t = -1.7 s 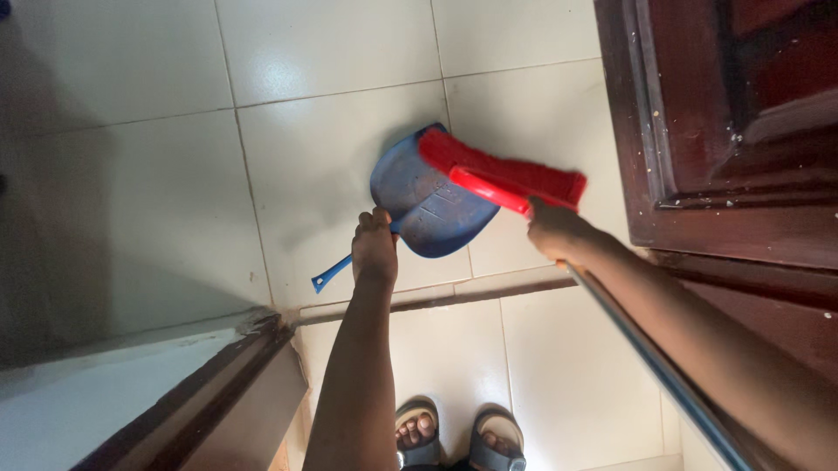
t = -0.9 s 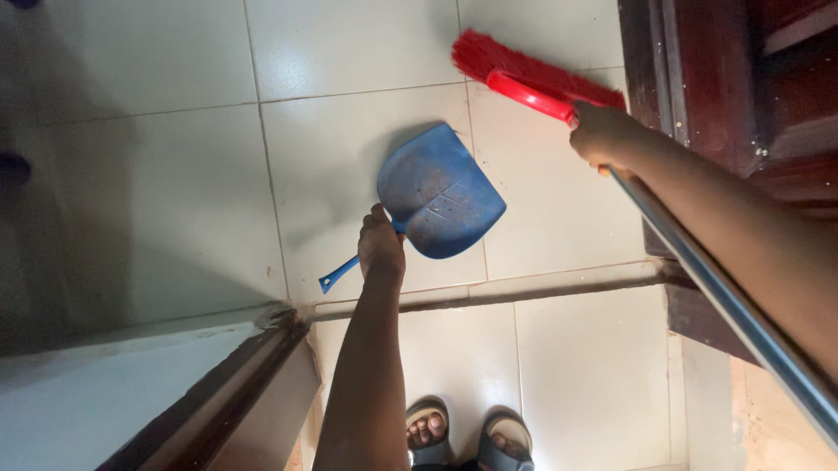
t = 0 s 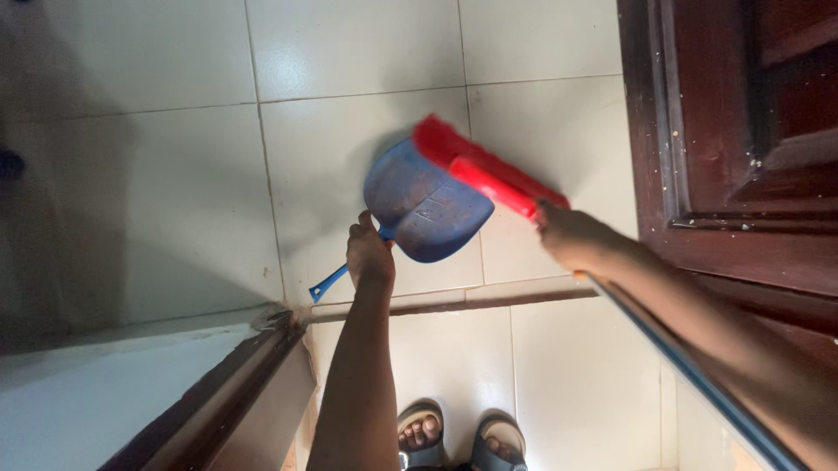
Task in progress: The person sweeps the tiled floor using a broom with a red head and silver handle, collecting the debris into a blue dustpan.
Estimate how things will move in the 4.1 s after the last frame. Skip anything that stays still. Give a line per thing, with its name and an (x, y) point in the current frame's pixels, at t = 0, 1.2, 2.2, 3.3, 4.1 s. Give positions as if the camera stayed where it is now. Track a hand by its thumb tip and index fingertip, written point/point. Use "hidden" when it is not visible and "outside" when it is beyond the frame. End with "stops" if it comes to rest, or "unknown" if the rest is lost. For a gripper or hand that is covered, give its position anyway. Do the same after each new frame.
broom with red head and silver handle: (494, 175) (469, 186) (451, 205) (444, 209) (432, 212)
blue plastic dustpan: (423, 204) (429, 230) (421, 224) (412, 240) (393, 213)
left hand: (390, 245)/(366, 213) (389, 260)/(371, 221) (386, 260)/(368, 217) (372, 253)/(362, 213) (379, 221)/(360, 188)
right hand: (539, 226)/(540, 215) (516, 248)/(518, 242) (496, 250)/(492, 251) (468, 251)/(467, 226) (448, 226)/(473, 178)

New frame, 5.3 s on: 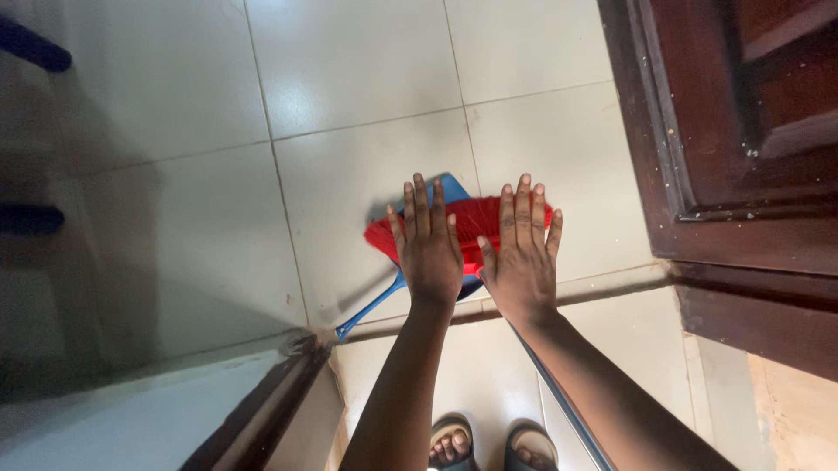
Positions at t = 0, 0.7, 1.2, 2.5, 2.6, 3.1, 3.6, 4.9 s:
broom with red head and silver handle: (469, 238) (469, 238) (469, 238) (464, 228) (464, 224) (465, 203) (496, 161) (450, 154)
blue plastic dustpan: (435, 245) (435, 245) (435, 245) (441, 262) (443, 262) (442, 258) (429, 255) (416, 256)
left hand: (451, 214)/(436, 182) (453, 211)/(439, 178) (448, 212)/(432, 179) (398, 295)/(393, 278) (399, 294)/(394, 283) (413, 293)/(407, 285) (398, 294)/(391, 286) (400, 305)/(392, 299)
right hand: (482, 236)/(513, 188) (477, 243)/(509, 196) (474, 249)/(506, 201) (504, 292)/(500, 253) (507, 287)/(500, 247) (506, 259)/(500, 219) (529, 209)/(526, 174) (485, 189)/(475, 162)

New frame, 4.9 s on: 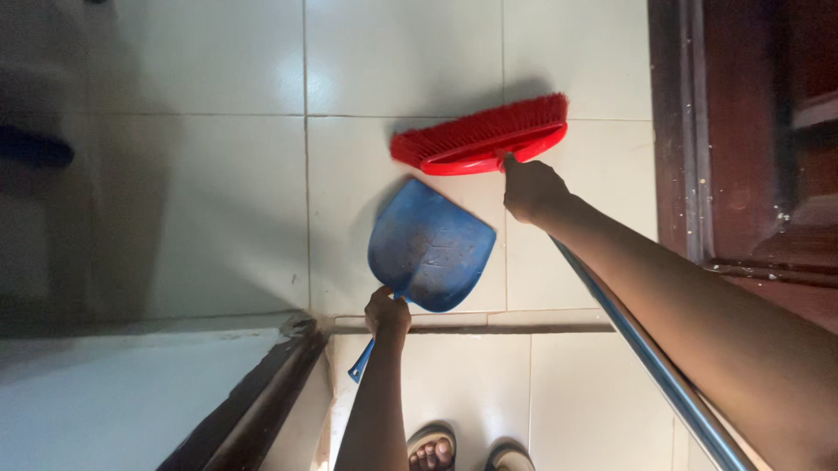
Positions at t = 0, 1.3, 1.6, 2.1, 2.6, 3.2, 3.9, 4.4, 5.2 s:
broom with red head and silver handle: (486, 144) (549, 221) (505, 249) (448, 186) (442, 199) (507, 207) (539, 242) (538, 238) (577, 285)
blue plastic dustpan: (428, 249) (434, 260) (437, 268) (443, 272) (433, 258) (441, 248) (465, 249) (471, 257) (491, 260)
left hand: (402, 297)/(394, 289) (398, 299)/(392, 291) (404, 302)/(401, 295) (418, 316)/(411, 308) (409, 297)/(405, 289) (412, 275)/(394, 266) (413, 263)/(418, 260) (420, 273)/(421, 270) (434, 274)/(434, 271)
right hand: (518, 189)/(511, 157) (589, 274)/(586, 267) (539, 300)/(538, 292) (492, 239)/(494, 200) (481, 240)/(466, 208) (549, 266)/(545, 251) (567, 293)/(561, 290) (577, 311)/(563, 300) (602, 334)/(594, 339)

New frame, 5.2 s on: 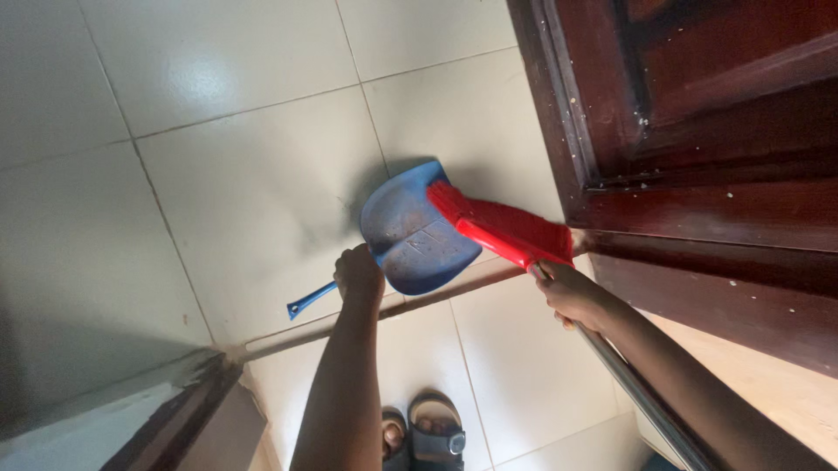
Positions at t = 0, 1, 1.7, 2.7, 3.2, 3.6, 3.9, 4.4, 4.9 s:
broom with red head and silver handle: (504, 235) (449, 209) (461, 239) (440, 237) stops
blue plastic dustpan: (416, 232) (409, 225) (391, 232) (361, 214) stops
left hand: (368, 260)/(368, 257) (364, 247)/(365, 245) (349, 257)/(348, 254) (412, 213)/(396, 177) (411, 213)/(392, 174) (405, 209)/(383, 171) (406, 212)/(383, 173) (407, 215)/(385, 174) (399, 215)/(380, 174)
right hand: (536, 277)/(532, 284) (493, 267)/(484, 274) (487, 269)/(488, 274) (451, 245)/(484, 195) (445, 247)/(478, 197) (444, 257)/(472, 204) (443, 259)/(470, 204) (447, 269)/(464, 216) (449, 255)/(477, 202)

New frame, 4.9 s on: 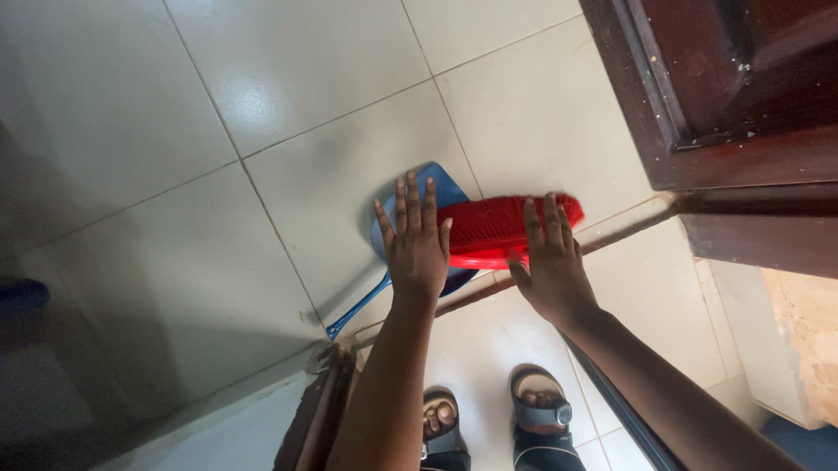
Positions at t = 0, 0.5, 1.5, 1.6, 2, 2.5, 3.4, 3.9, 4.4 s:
broom with red head and silver handle: (495, 235) (501, 247) (493, 230) (494, 222) (486, 139) (467, 196) (399, 147) (403, 203) (459, 212)
blue plastic dustpan: (419, 230) (419, 230) (411, 243) (410, 242) (402, 228) (398, 236) (406, 248) (393, 259) (400, 266)
left hand: (451, 218)/(427, 178) (430, 264)/(403, 225) (387, 303)/(380, 252) (385, 304)/(380, 250) (380, 292)/(389, 259) (396, 294)/(391, 255) (420, 304)/(406, 294) (414, 308)/(399, 299) (405, 314)/(392, 302)
right hand: (507, 254)/(533, 196) (522, 302)/(522, 260) (536, 293)/(529, 239) (537, 285)/(530, 232) (525, 194)/(519, 154) (498, 237)/(485, 210) (446, 196)/(440, 168) (456, 245)/(432, 207) (512, 264)/(503, 223)

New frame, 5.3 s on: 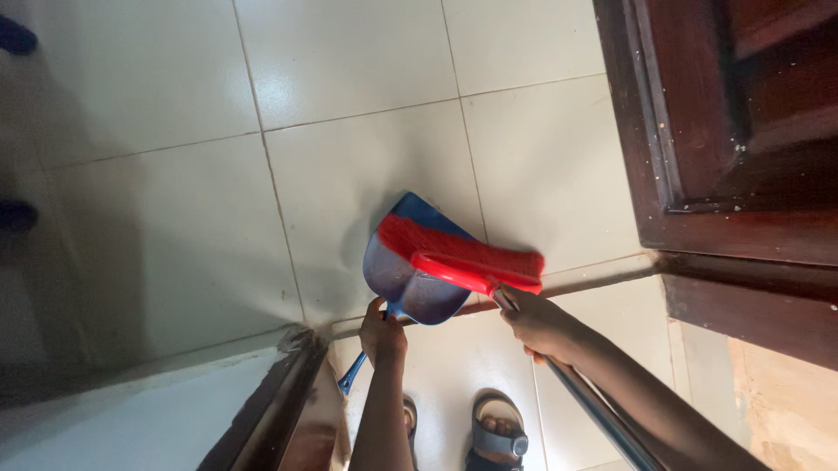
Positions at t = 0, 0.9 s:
broom with red head and silver handle: (460, 262) (402, 119)
blue plastic dustpan: (419, 268) (399, 232)
left hand: (392, 316)/(382, 299) (377, 292)/(367, 277)
right hand: (503, 308)/(493, 290) (441, 161)/(427, 134)

